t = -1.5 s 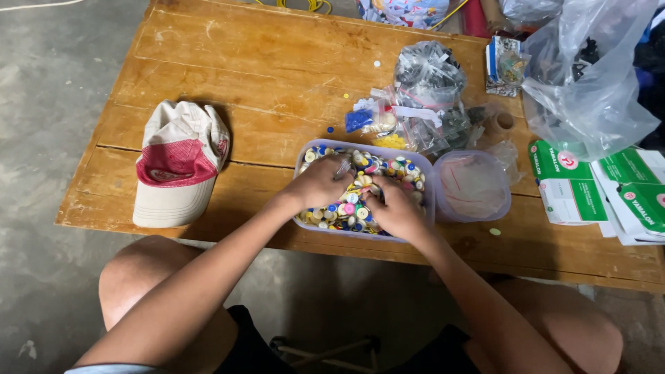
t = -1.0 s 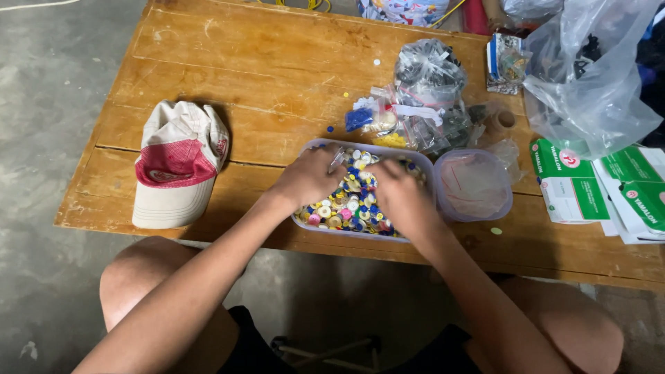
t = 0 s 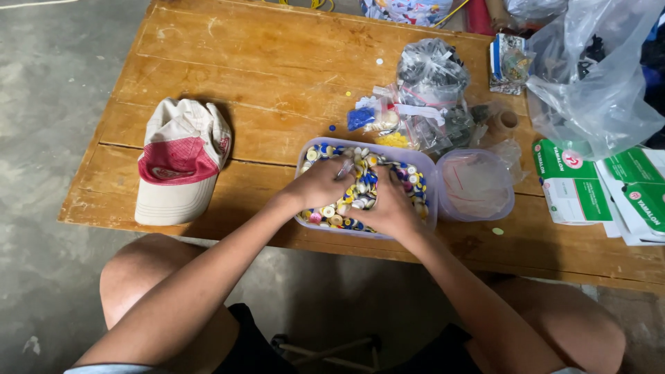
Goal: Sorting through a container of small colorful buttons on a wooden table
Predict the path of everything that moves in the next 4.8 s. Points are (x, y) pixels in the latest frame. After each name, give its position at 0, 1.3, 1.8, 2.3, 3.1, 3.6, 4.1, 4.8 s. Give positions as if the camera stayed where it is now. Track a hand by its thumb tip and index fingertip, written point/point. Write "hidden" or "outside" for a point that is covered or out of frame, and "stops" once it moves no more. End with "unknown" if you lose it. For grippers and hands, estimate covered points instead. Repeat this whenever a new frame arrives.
small clear plastic bag: (345, 168) (338, 150) (337, 145) (332, 146) (343, 171) (347, 169) (345, 166) (340, 162)
left hand: (352, 177)/(351, 182) (351, 157)/(359, 157) (347, 157)/(354, 154) (343, 155)/(343, 159) (354, 186)/(350, 176) (362, 184)/(360, 176) (359, 176)/(354, 172) (349, 166)/(340, 163)
right hand: (342, 211)/(372, 171) (376, 184)/(377, 167) (370, 184)/(373, 162) (386, 176)/(373, 167) (371, 191)/(365, 177) (370, 185)/(365, 169) (370, 178)/(362, 171) (338, 218)/(345, 176)

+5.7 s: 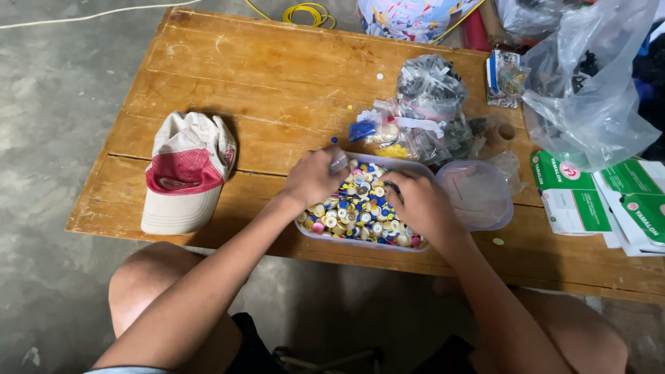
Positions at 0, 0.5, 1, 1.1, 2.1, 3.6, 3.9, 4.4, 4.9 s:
small clear plastic bag: (339, 162) (342, 176) (349, 174) (346, 168) (349, 175) (377, 169) (379, 164) (349, 151) (342, 155)
left hand: (351, 175)/(350, 168) (353, 186)/(347, 178) (365, 184)/(370, 176) (361, 177)/(366, 172) (363, 189)/(358, 178) (369, 190)/(373, 177) (377, 186)/(362, 124) (361, 171)/(355, 152) (355, 170)/(347, 163)
right hand: (391, 193)/(384, 182) (364, 192)/(363, 184) (368, 182)/(366, 179) (369, 181)/(367, 174) (369, 198)/(368, 199) (406, 157)/(400, 157) (414, 152)/(410, 153) (393, 183)/(388, 178) (368, 210)/(362, 201)

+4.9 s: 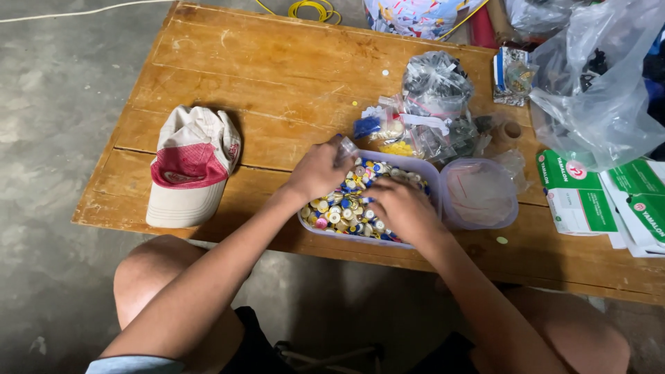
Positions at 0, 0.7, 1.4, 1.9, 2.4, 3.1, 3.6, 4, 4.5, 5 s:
small clear plastic bag: (346, 151) (346, 184) (341, 189) (339, 178) (345, 175) (347, 180) (351, 181) (354, 181) (346, 198) (348, 182)
left hand: (359, 165)/(351, 159) (347, 196)/(345, 191) (333, 201)/(334, 191) (328, 184)/(332, 173) (345, 184)/(346, 185) (349, 193)/(347, 195) (355, 220)/(356, 203) (360, 193)/(363, 189) (346, 230)/(348, 212) (346, 192)/(347, 190)
right hand: (372, 206)/(366, 197) (368, 229)/(363, 225) (373, 214)/(373, 205) (372, 216)/(372, 205) (371, 211)/(371, 205) (380, 208)/(381, 176) (374, 218)/(375, 185) (380, 191)/(380, 179) (368, 222)/(368, 197) (373, 197)/(371, 185)

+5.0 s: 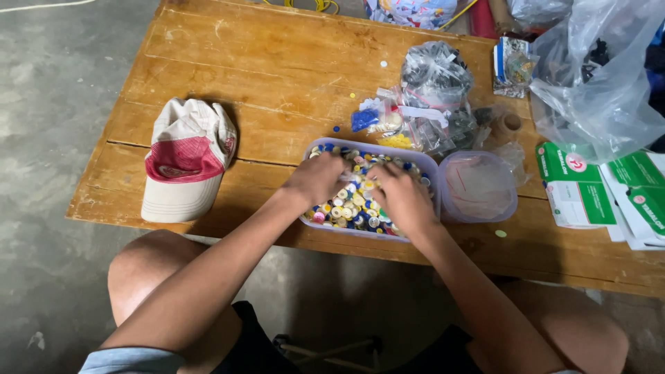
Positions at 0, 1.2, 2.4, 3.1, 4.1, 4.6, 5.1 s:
small clear plastic bag: (346, 177) (339, 173) (346, 173) (344, 158) (349, 157) (364, 163) (362, 168)
left hand: (344, 187)/(345, 184) (336, 181)/(341, 177) (344, 185)/(340, 176) (333, 178)/(331, 177) (361, 154)/(363, 167) (372, 141)/(375, 163) (381, 185)/(372, 166)
right hand: (372, 191)/(370, 179) (376, 208)/(373, 200) (383, 194)/(378, 185) (399, 185)/(401, 165) (374, 196)/(381, 193) (384, 168)/(381, 164) (379, 170)/(374, 165)

